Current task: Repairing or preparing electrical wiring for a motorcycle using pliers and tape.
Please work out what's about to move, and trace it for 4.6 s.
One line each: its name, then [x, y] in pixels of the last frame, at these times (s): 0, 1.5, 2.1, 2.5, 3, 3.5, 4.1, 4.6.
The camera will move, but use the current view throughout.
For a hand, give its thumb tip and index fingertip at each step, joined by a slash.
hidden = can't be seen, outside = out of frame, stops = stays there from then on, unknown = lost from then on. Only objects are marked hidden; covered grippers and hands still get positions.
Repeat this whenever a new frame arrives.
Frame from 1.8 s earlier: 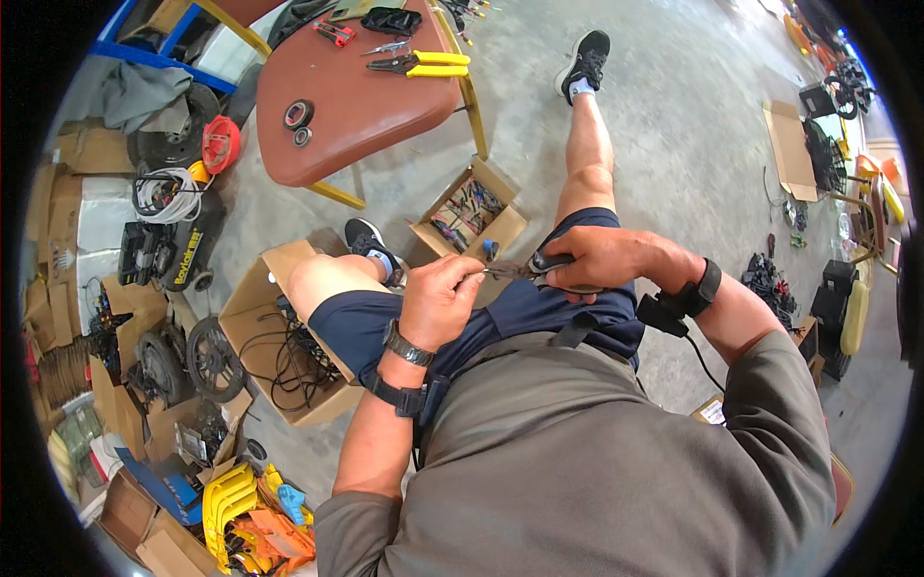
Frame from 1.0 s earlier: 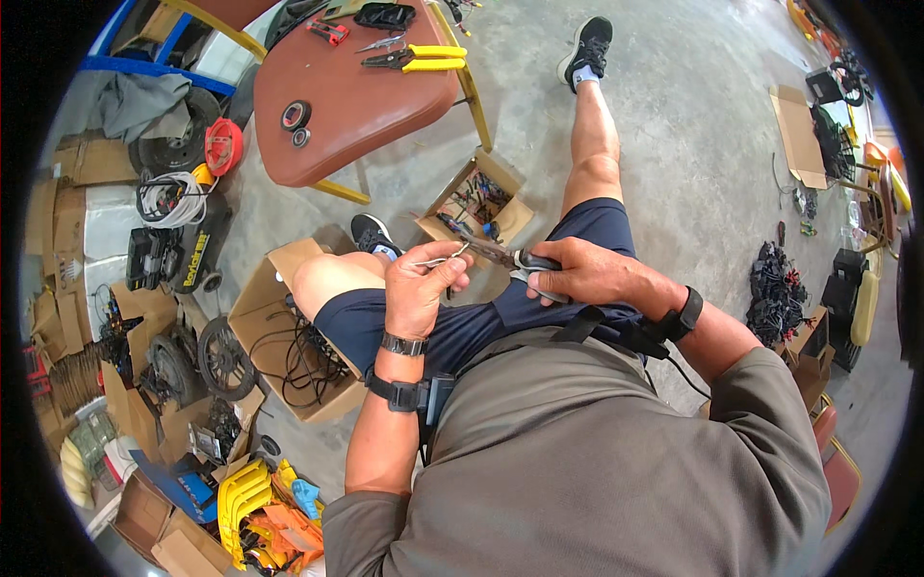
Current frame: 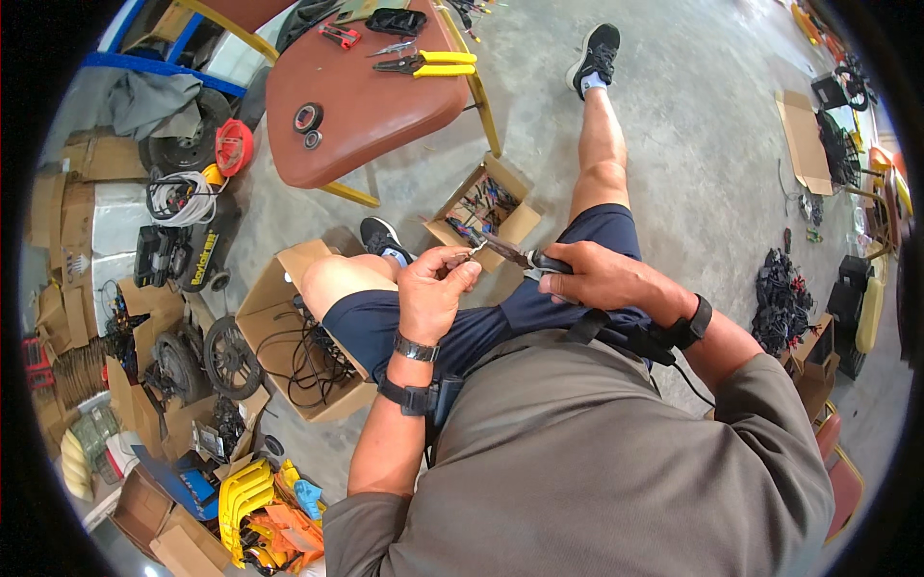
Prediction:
black and gray long-nose pliers: [533, 263] [519, 255] [521, 250] [528, 263] [553, 272] [554, 280] [556, 288] [550, 289]
black cable with exposed wire ends: [475, 251] [463, 246] [472, 251] [469, 252] [492, 269] [498, 281] [502, 283] [492, 278]
left hand: [474, 267]/[470, 252] [466, 255]/[459, 251] [472, 264]/[467, 259] [473, 260]/[465, 256] [486, 278]/[479, 271] [492, 285]/[488, 278] [494, 289]/[492, 281] [489, 284]/[484, 277]
right hand: [544, 282]/[554, 278] [538, 275]/[525, 242] [538, 261]/[522, 234] [550, 285]/[547, 260] [572, 283]/[580, 282] [573, 286]/[581, 290] [572, 295]/[577, 299] [562, 300]/[575, 302]

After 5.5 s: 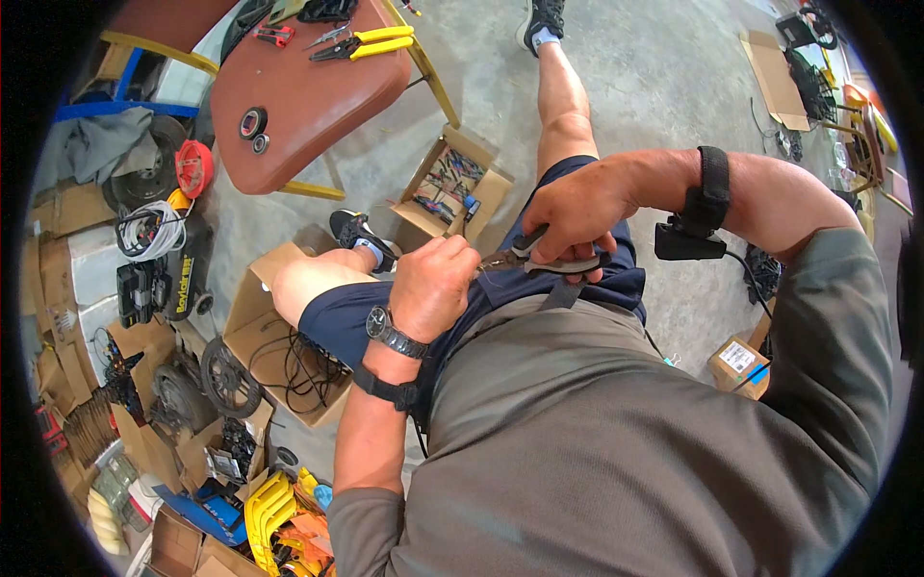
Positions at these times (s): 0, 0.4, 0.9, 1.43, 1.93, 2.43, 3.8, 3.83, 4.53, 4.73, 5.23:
black and gray long-nose pliers: [525, 257] [522, 252] [499, 226] [488, 213] [502, 217] [496, 217] [461, 216] [465, 217] [339, 92] [321, 94] [314, 83]
black cable with exposed wire ends: [481, 265] [472, 259] [447, 223] [431, 212] [451, 218] [447, 219] [393, 200] [389, 200] [384, 192] [375, 183] [341, 127]
left hand: [467, 273]/[470, 264] [468, 268]/[465, 260] [448, 228]/[442, 226] [434, 219]/[428, 218] [455, 228]/[444, 224] [449, 226]/[439, 224] [396, 202]/[392, 207] [390, 203]/[388, 207] [383, 197]/[381, 197] [371, 190]/[370, 187] [320, 135]/[322, 126]
right hand: [538, 264]/[554, 264] [556, 279]/[548, 263] [535, 250]/[523, 222] [516, 236]/[516, 215] [524, 238]/[534, 222] [527, 236]/[524, 227] [480, 232]/[467, 206] [483, 234]/[472, 210] [357, 104]/[348, 83] [337, 96]/[323, 87] [363, 133]/[355, 138]

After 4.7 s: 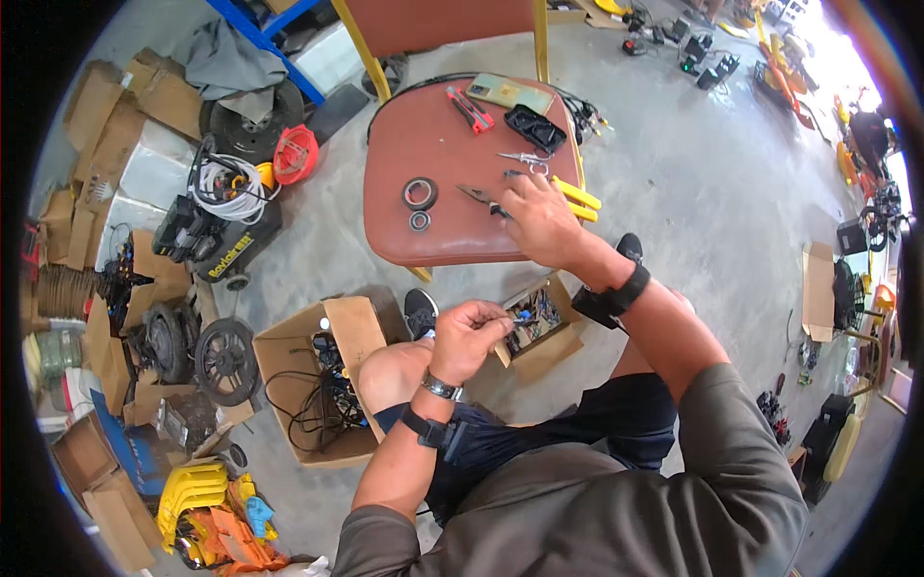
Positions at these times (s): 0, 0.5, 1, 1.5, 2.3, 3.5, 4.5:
black and gray long-nose pliers: [497, 208] [505, 201] [505, 201] [505, 201] [505, 201] [510, 199] [534, 214]
black cable with exposed wire ends: [511, 320] [512, 260] [522, 247] [525, 248] [528, 252] [500, 241] [490, 232]
left hand: [505, 324]/[505, 320] [494, 258]/[498, 250] [509, 255]/[512, 242] [522, 259]/[520, 245] [523, 256]/[522, 248] [487, 243]/[489, 246] [471, 227]/[479, 233]
right hand: [510, 220]/[502, 202] [528, 277]/[515, 273] [537, 256]/[528, 260] [536, 255]/[527, 261] [534, 261]/[527, 263] [540, 229]/[535, 207] [580, 222]/[552, 222]

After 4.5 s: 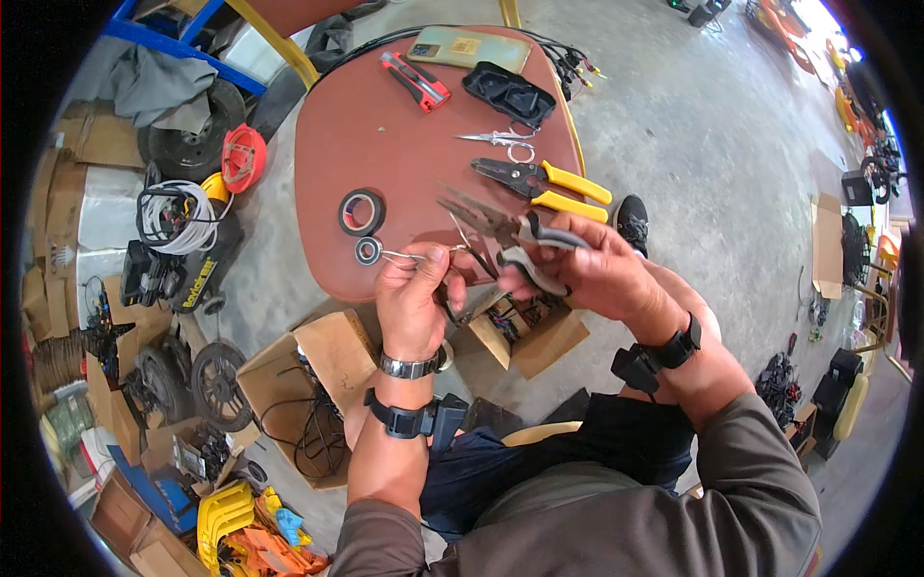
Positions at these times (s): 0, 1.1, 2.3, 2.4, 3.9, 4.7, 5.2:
black and gray long-nose pliers: [517, 241] [513, 264] [504, 251] [505, 252] [529, 213] [536, 215] [537, 212]
black cable with exposed wire ends: [461, 250] [441, 234] [452, 241] [451, 242] [508, 252] stops
left hand: [434, 248]/[446, 252] [421, 235]/[432, 233] [449, 243]/[445, 233] [449, 243]/[445, 232] [499, 257]/[498, 247] [508, 256]/[508, 243] [509, 256]/[509, 244]
right hand: [585, 240]/[543, 236] [555, 283]/[552, 293] [595, 277]/[524, 231] [596, 279]/[523, 229] [549, 242]/[515, 179] [556, 198]/[518, 141] [546, 173]/[531, 138]

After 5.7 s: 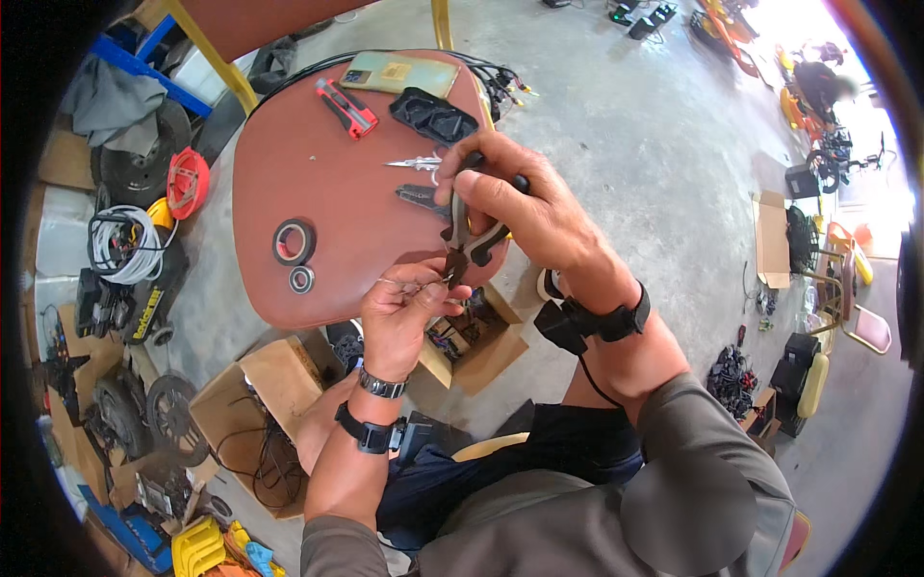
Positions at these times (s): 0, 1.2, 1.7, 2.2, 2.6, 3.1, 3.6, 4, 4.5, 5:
black and gray long-nose pliers: [466, 241] [405, 200] [393, 215] stops
black cable with exposed wire ends: [445, 283] [434, 284] [403, 276] [408, 278] [407, 281] [408, 287] [414, 281] [438, 263] [421, 269] [415, 270]
left hand: [437, 285]/[437, 271] [421, 287]/[417, 277] [386, 274]/[379, 265] [392, 280]/[382, 269] [386, 292]/[379, 267] [391, 294]/[382, 258] [404, 289]/[387, 237] [429, 280]/[405, 224] [411, 283]/[385, 226] [404, 278]/[391, 231]
right hand: [463, 183]/[450, 180] [431, 183]/[425, 163] [432, 247]/[418, 237] [430, 289]/[419, 273] [430, 293]/[437, 284] [426, 288]/[436, 289] [434, 273]/[446, 274] [462, 253]/[464, 252] [440, 257]/[450, 261] [432, 259]/[442, 269]

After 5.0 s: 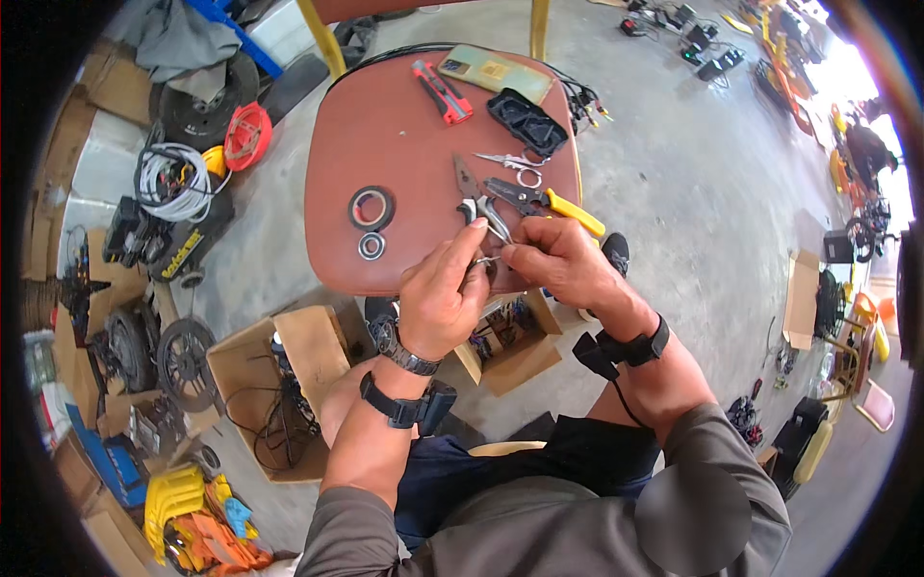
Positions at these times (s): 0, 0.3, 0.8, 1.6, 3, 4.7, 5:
black cable with exposed wire ends: [488, 260] [486, 257] [481, 254] [483, 253] [457, 268] [506, 311] [516, 318]
roll of black electrical tape: [371, 208] [371, 208] [371, 208] [371, 208] [371, 208] [505, 189] [588, 294]
left hand: [475, 266]/[478, 217] [472, 269]/[453, 211] [468, 269]/[445, 208] [470, 265]/[463, 256] [459, 274]/[448, 265] [504, 316]/[503, 295] [507, 328]/[507, 312]
right hand: [505, 253]/[510, 264] [504, 254]/[511, 257] [512, 262]/[510, 249] [510, 260]/[510, 248] [536, 224]/[535, 196] [549, 205]/[528, 184] [629, 292]/[600, 279]

